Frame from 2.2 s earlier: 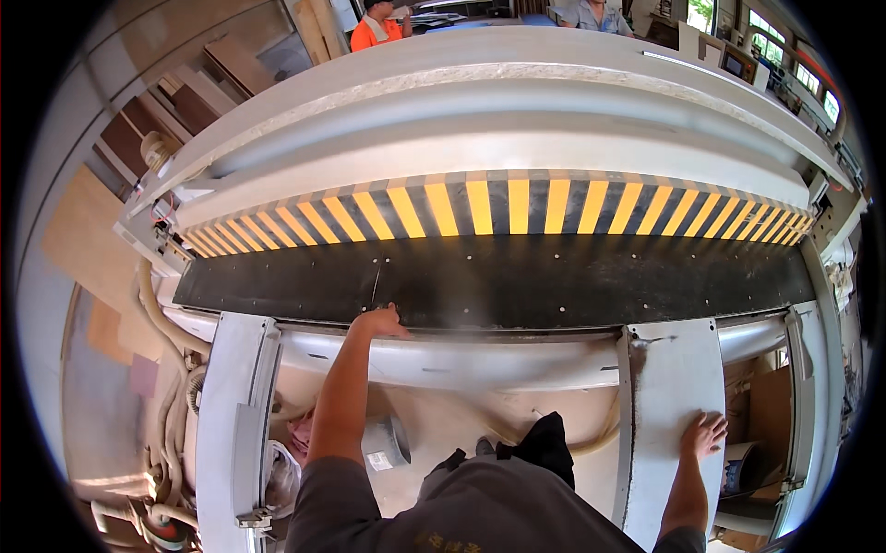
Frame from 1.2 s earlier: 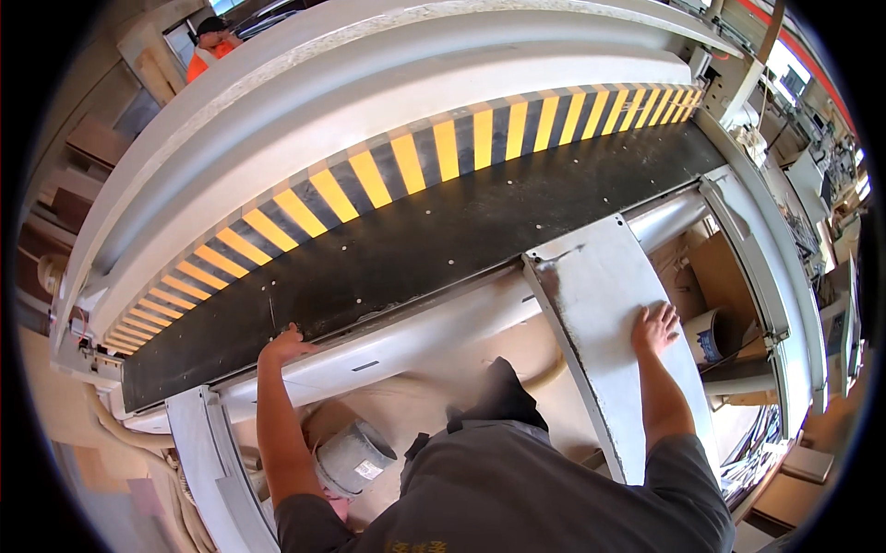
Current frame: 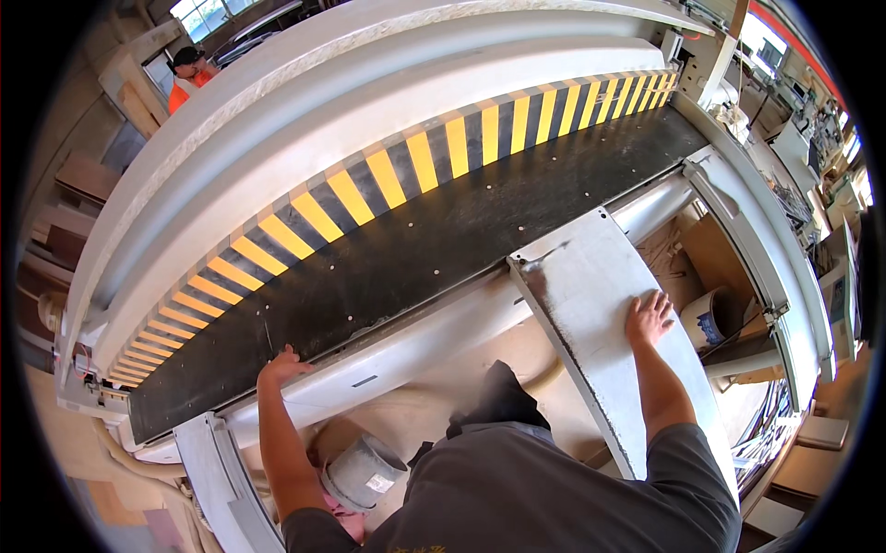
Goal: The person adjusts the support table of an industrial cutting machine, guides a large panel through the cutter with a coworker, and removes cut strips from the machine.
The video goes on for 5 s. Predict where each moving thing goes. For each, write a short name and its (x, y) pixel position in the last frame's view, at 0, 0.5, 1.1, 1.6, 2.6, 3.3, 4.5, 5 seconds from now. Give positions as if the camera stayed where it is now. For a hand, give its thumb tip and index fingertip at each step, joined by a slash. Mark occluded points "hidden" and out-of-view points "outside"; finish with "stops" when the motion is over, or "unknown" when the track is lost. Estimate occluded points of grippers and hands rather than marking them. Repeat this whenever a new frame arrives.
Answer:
left hand: (311, 368)/(301, 364) (311, 368)/(300, 369) (311, 368)/(299, 374) (309, 368)/(298, 372) (383, 282)/(351, 272) (557, 249)/(536, 218) (544, 260)/(522, 232) (527, 262)/(519, 233)

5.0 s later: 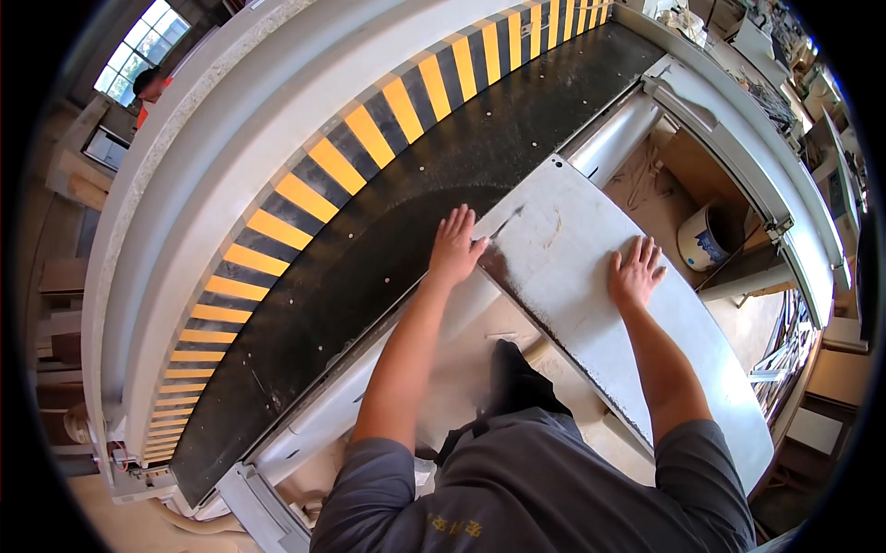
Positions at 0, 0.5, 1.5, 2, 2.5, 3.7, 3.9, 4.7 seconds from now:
long thin black offcut strip: hidden hidden (460, 192) (420, 332) hidden hidden hidden hidden
large black panel: hidden hidden (322, 247) (322, 247) (322, 247) (322, 247) (322, 247) (400, 319)
left hand: (483, 238)/(467, 207) (414, 201)/(398, 181) (422, 240)/(407, 227) (363, 431)/(336, 416) unknown

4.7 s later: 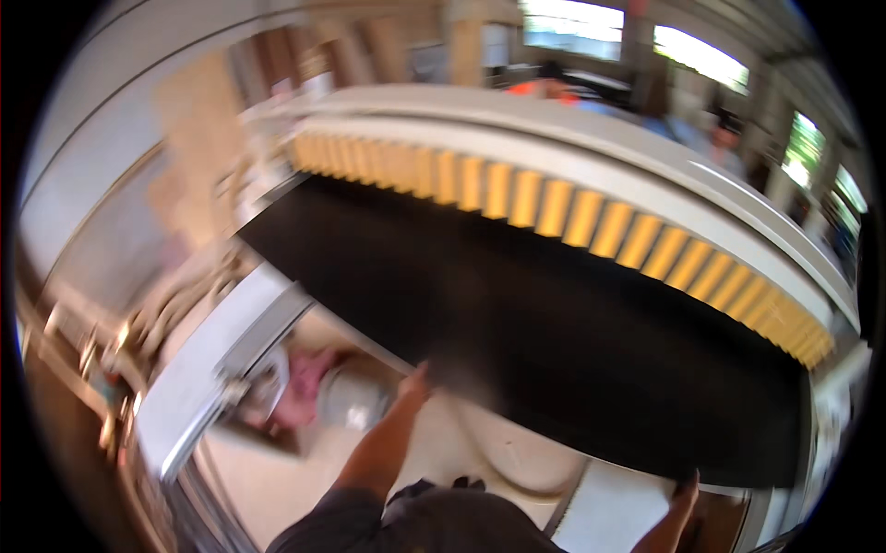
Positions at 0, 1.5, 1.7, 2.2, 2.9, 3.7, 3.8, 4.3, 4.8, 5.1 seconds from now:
large black panel: (533, 339) (577, 355) (576, 355) (573, 349) (568, 343) stops
left hand: (426, 360)/(428, 370) (393, 344)/(397, 347) stops
right hand: (699, 468)/(690, 462) (680, 466)/(670, 469) (682, 464)/(672, 468) (687, 464)/(676, 469) stops

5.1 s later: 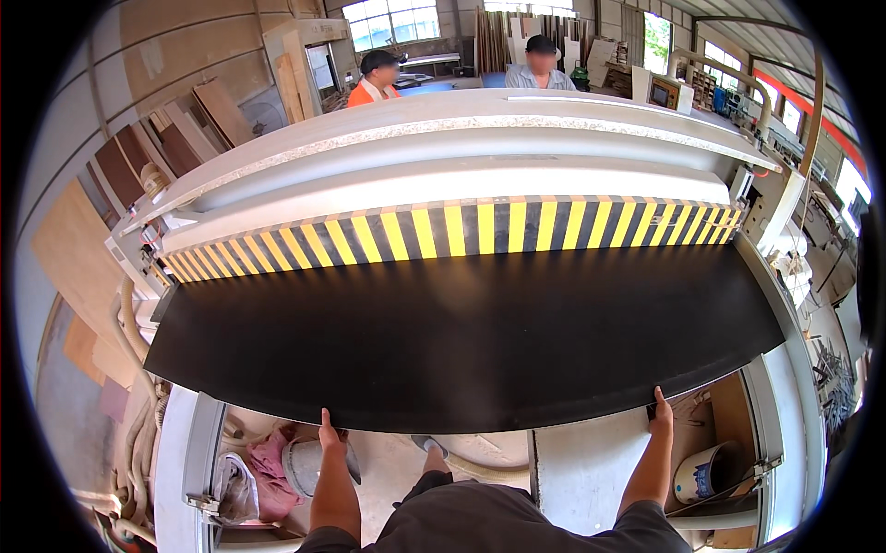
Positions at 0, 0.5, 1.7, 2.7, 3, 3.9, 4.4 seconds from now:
large black panel: (468, 341) (468, 342) (477, 343) (488, 342) (490, 344) (494, 341) (483, 342)
right hand: (658, 385)/(649, 388) (658, 385)/(649, 388) (688, 384)/(672, 385) (675, 404)/(664, 398) (680, 398)/(667, 386) (700, 389)/(689, 388) (684, 394)/(672, 388)

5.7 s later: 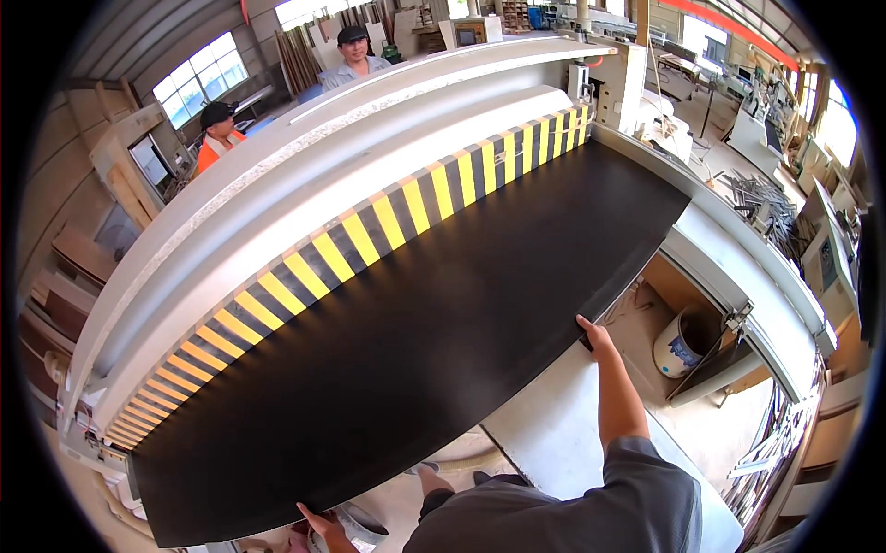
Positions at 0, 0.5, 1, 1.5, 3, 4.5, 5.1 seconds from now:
large black panel: (415, 339) (414, 338) (421, 342) (463, 396) (503, 533) (488, 481) (488, 481)
left hand: (295, 502)/(306, 499) (297, 500)/(306, 497) (286, 511)/(297, 508) outside outside stops
right hand: (578, 315)/(577, 326) (576, 314)/(574, 328) (599, 308)/(595, 319) (638, 350)/(630, 356) (680, 442)/(700, 420) unknown

